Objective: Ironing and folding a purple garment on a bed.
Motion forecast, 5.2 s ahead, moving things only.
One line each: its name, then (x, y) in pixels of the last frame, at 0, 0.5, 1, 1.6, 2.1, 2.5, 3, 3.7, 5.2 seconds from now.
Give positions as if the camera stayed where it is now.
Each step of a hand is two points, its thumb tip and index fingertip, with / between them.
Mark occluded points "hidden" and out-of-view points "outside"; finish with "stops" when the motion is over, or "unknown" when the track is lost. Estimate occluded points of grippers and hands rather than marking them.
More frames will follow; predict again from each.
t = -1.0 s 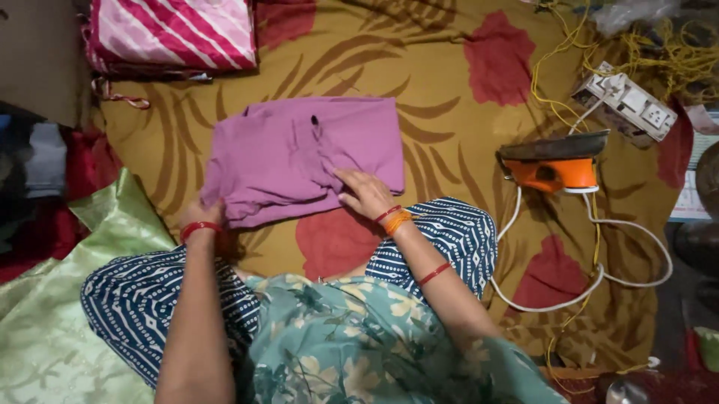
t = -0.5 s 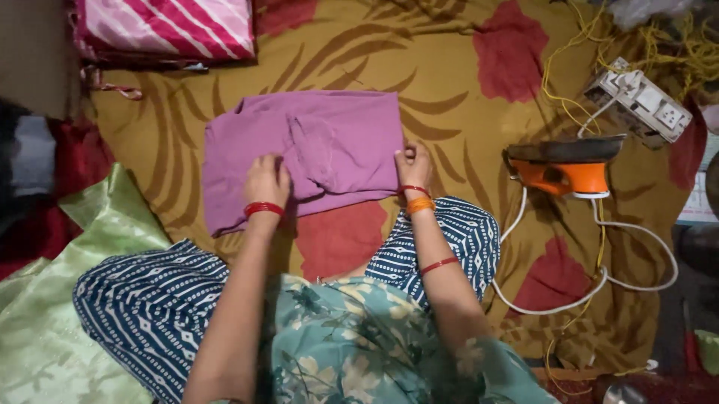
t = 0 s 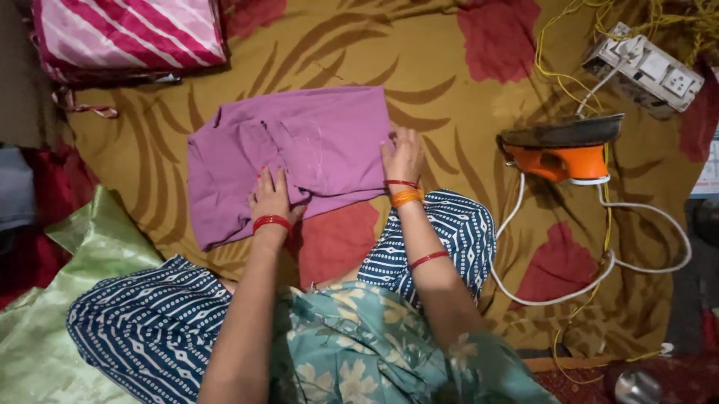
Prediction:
purple garment: (290, 159) (292, 158) (292, 158) (291, 158) (290, 155) (289, 160) (291, 163) (290, 162) (276, 164)
left hand: (305, 210)/(280, 166) (281, 202)/(280, 168) (280, 201)/(280, 167) (284, 203)/(279, 168) (279, 200)/(276, 166) (275, 186)/(268, 155) (294, 207)/(291, 168) (282, 199)/(276, 162) (240, 215)/(224, 190)
right hand: (387, 143)/(394, 134) (383, 148)/(393, 136) (391, 142)/(396, 135) (384, 144)/(389, 134) (387, 143)/(394, 133) (322, 190)/(320, 162) (352, 164)/(343, 141) (342, 173)/(325, 150) (371, 162)/(391, 142)

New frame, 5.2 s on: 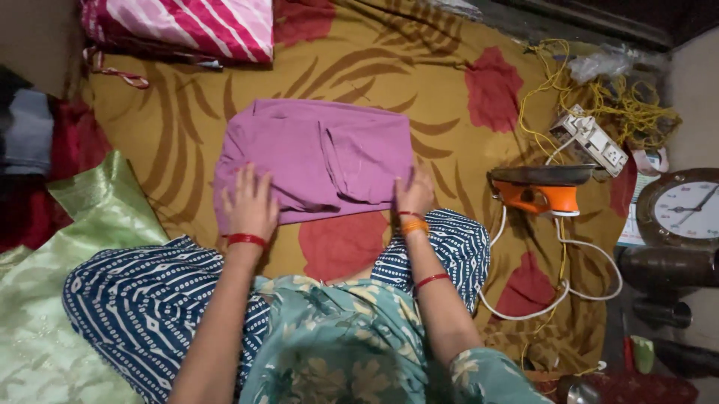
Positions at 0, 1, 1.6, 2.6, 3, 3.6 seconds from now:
purple garment: (315, 160) (284, 165) (273, 164) (278, 170) (278, 170) (294, 168)
left hand: (274, 201)/(265, 174) (233, 180)/(245, 180) (233, 192)/(218, 166) (278, 186)/(263, 159) (278, 189)/(262, 162) (280, 195)/(272, 187)
right hand: (397, 177)/(418, 164) (254, 206)/(250, 196) (276, 190)/(279, 162) (283, 134)/(295, 109) (309, 176)/(327, 149) (338, 233)/(335, 237)

